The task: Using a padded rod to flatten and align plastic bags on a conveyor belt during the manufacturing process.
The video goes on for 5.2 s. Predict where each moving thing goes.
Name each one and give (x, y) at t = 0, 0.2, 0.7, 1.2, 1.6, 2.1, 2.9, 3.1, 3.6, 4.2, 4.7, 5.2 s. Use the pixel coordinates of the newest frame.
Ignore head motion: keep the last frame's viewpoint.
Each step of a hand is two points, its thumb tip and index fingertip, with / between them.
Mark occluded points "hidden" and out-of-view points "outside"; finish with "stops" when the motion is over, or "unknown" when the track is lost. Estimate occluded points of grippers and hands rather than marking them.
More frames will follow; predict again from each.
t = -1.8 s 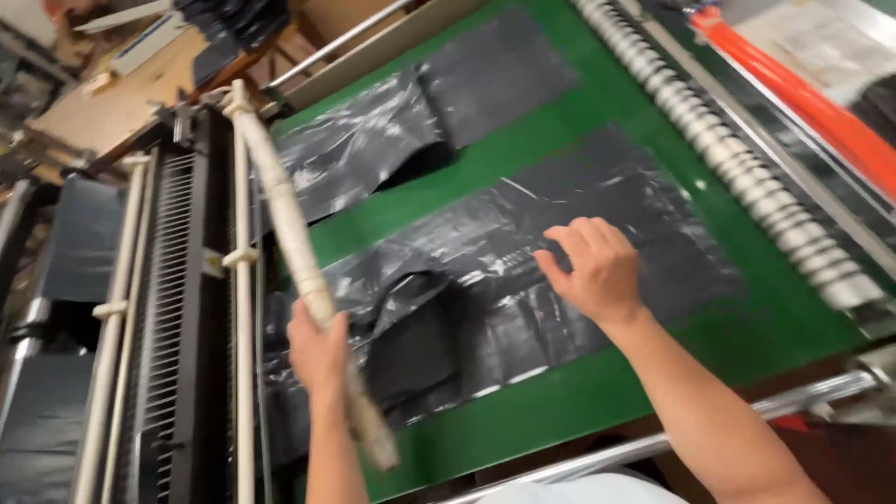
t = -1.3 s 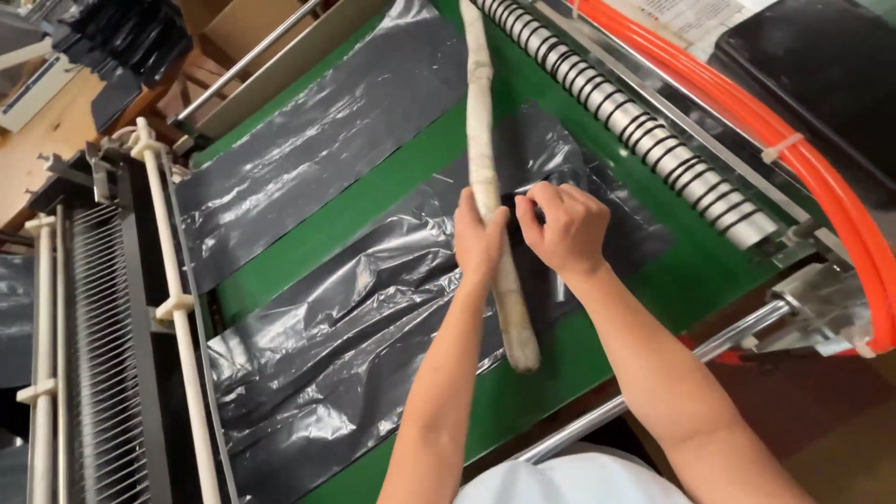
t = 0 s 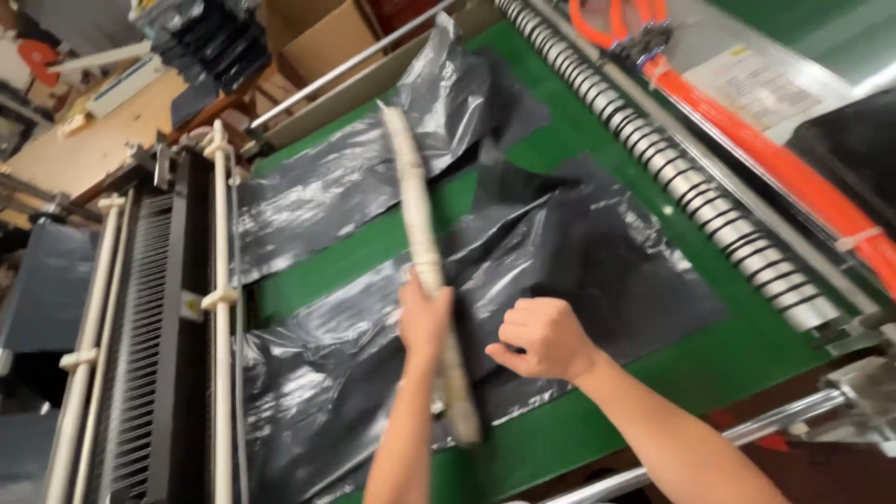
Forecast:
padded white rod: (426, 263) (540, 241) (362, 282) (123, 440) (307, 311) (525, 233) (108, 436) (175, 392) (520, 250) (327, 282) (138, 399) (491, 252)
left hand: (449, 290)/(413, 272) (552, 283)/(528, 248) (382, 318)/(348, 295) (193, 464)/(123, 464) (338, 337)/(309, 321) (539, 274)/(514, 246) (189, 471)/(124, 473) (238, 426)/(181, 422) (539, 290)/(512, 258) (361, 346)/(325, 327) (232, 446)/(175, 449) (511, 294)/(482, 265)
right hand: (486, 340)/(518, 345) (521, 301)/(542, 315) (534, 310)/(534, 277) (463, 378)/(448, 349) (457, 409)/(466, 399) (572, 283)/(574, 258) (481, 355)/(471, 330) (467, 394)/(464, 373) (530, 299)/(541, 301) (534, 304)/(525, 270) (460, 451)/(433, 394) (539, 300)/(547, 267)

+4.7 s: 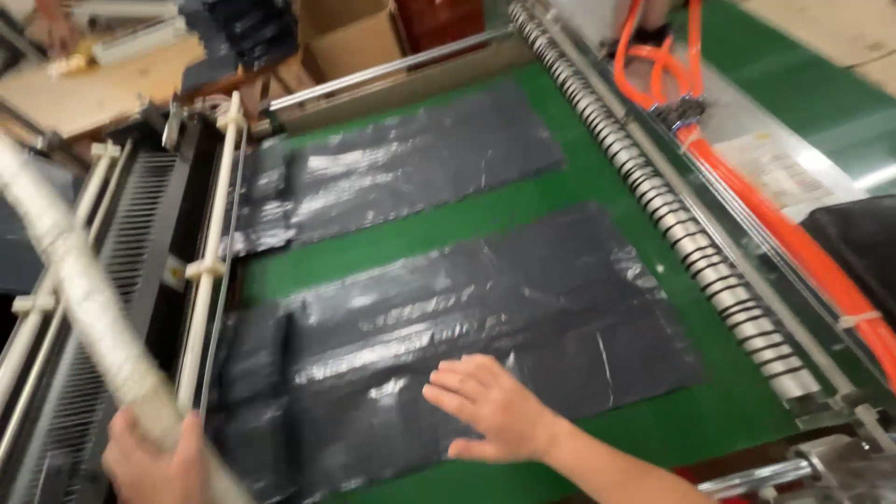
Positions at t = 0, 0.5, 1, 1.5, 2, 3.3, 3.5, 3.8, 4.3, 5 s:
padded white rod: (112, 343) (496, 268) (422, 261) (126, 383) (401, 277) (154, 364) (249, 320) (461, 281) (434, 274) (187, 333)
left hand: (199, 411)/(138, 403) (507, 311)/(484, 279) (439, 307)/(410, 278) (176, 406)/(119, 394) (424, 317)/(391, 293) (215, 396)/(151, 384) (291, 354)/(246, 340) (473, 326)/(451, 298) (448, 316)/(420, 283) (237, 382)/(184, 365)
right hand: (449, 449)/(428, 389) (534, 322)/(547, 292) (538, 330)/(552, 300) (451, 405)/(437, 377) (486, 368)/(491, 334) (474, 399)/(463, 360) (469, 405)/(466, 368) (517, 339)/(527, 327) (548, 340)/(554, 306) (453, 416)/(449, 402)

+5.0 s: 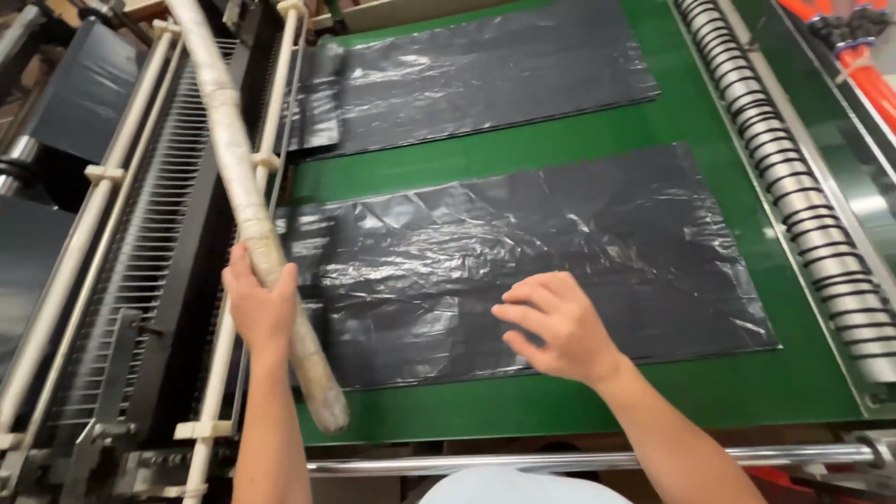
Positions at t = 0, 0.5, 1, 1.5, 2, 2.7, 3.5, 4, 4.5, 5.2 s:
padded white rod: (249, 213) (523, 196) (521, 198) (258, 210) (405, 212) (426, 190) (331, 208) (401, 190) (305, 220) (291, 223)
left hand: (292, 268)/(245, 243) (529, 237)/(505, 208) (526, 240)/(500, 203) (289, 286)/(253, 252) (426, 234)/(394, 215) (438, 234)/(420, 200) (353, 241)/(324, 219) (410, 258)/(386, 219) (330, 266)/(304, 240) (323, 261)/(282, 241)
right hand: (502, 327)/(499, 314) (611, 247)/(614, 244) (604, 267)/(624, 239) (634, 209)/(624, 170) (572, 261)/(571, 249) (580, 266)/(602, 228) (557, 287)/(564, 257) (613, 255)/(602, 251) (611, 267)/(588, 259) (601, 264)/(583, 264)

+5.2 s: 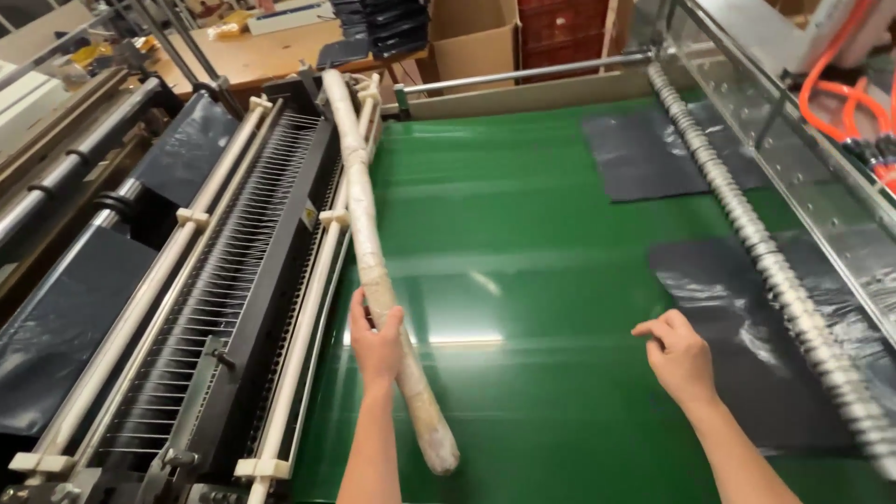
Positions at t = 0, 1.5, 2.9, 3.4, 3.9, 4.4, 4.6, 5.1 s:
padded white rod: (372, 273) (510, 279) (435, 270) (627, 272) (430, 254) (274, 260) (411, 255) (620, 286)
black plastic bag: hidden hidden (473, 356) (526, 322) (534, 327) (568, 306) (627, 297) hidden
left hand: (397, 310)/(360, 289) (515, 330)/(487, 290) (452, 286)/(427, 268) (632, 303)/(609, 272) (446, 311)/(411, 271) (320, 333)/(276, 306) (436, 299)/(409, 278) (627, 310)/(607, 287)
right hand: (655, 338)/(638, 336) (647, 368)/(654, 348) (637, 359)/(639, 353) (675, 352)/(696, 329) (723, 308)/(739, 285) (747, 240)/(745, 224) (759, 243)/(778, 198) (648, 390)/(643, 397)

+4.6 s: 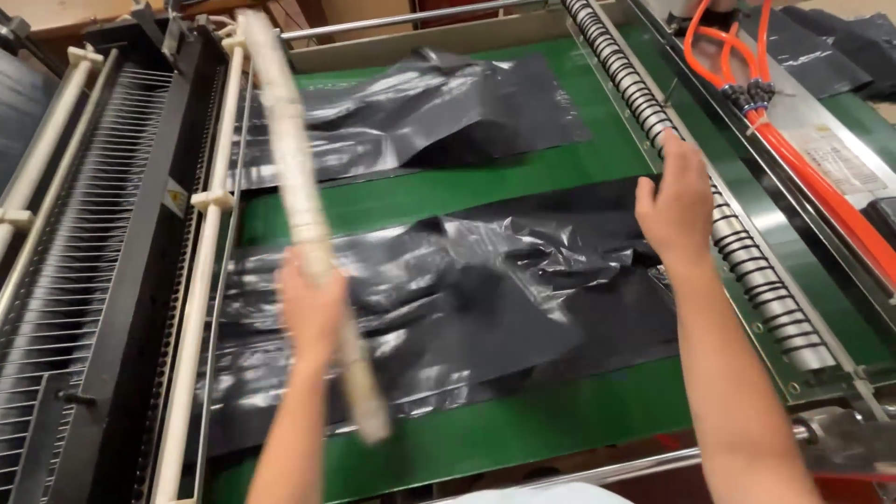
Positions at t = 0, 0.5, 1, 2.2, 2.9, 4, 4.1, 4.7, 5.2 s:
padded white rod: (308, 227) (532, 234) (257, 222) (559, 244) (214, 241) (516, 237) (500, 246) (270, 224) (490, 240)
left hand: (344, 272)/(310, 253) (540, 257)/(520, 237) (299, 291)/(248, 259) (569, 272)/(546, 240) (269, 309)/(217, 286) (534, 261)/(503, 236) (518, 267)/(487, 240) (322, 289)/(263, 255) (502, 273)/(472, 246)
right hand: (651, 180)/(666, 135) (564, 335)/(559, 341) (539, 283)/(560, 251) (591, 289)/(591, 302) (569, 290)/(583, 268) (582, 290)/(586, 274) (577, 302)/(588, 281) (598, 278)/(616, 252) (606, 328)/(608, 310)

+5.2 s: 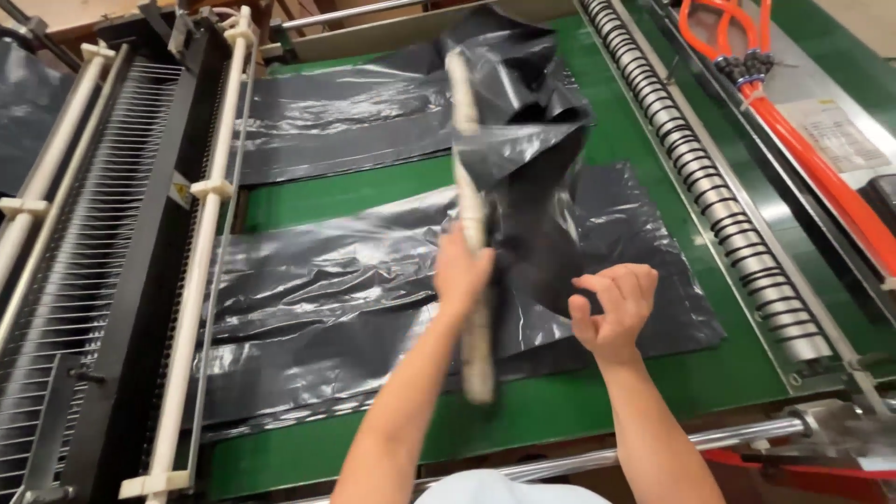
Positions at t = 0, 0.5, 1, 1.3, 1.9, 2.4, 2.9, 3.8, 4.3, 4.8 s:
padded white rod: (473, 221) (507, 216) (250, 237) (232, 248) (527, 227) (321, 240) (169, 257) (505, 210) (277, 251) (338, 261)
black plastic bag: hidden hidden hidden (281, 289) (430, 305) (441, 302) (449, 290) hidden hidden hidden
left hand: (484, 254)/(456, 228) (520, 249)/(494, 221) (292, 285)/(243, 256) (272, 289)/(223, 265) (538, 258)/(514, 226) (344, 277)/(306, 242) (215, 305)/(164, 278) (520, 246)/(490, 212) (308, 301)/(262, 260) (330, 281)/(322, 259)
right hand: (569, 303)/(578, 287) (556, 275)/(562, 257) (546, 276)/(550, 257) (566, 272)/(562, 277) (619, 261)/(642, 256) (602, 257)/(628, 254) (635, 206)/(641, 181) (559, 325)/(608, 265) (585, 234)/(587, 201) (350, 318)/(364, 246)

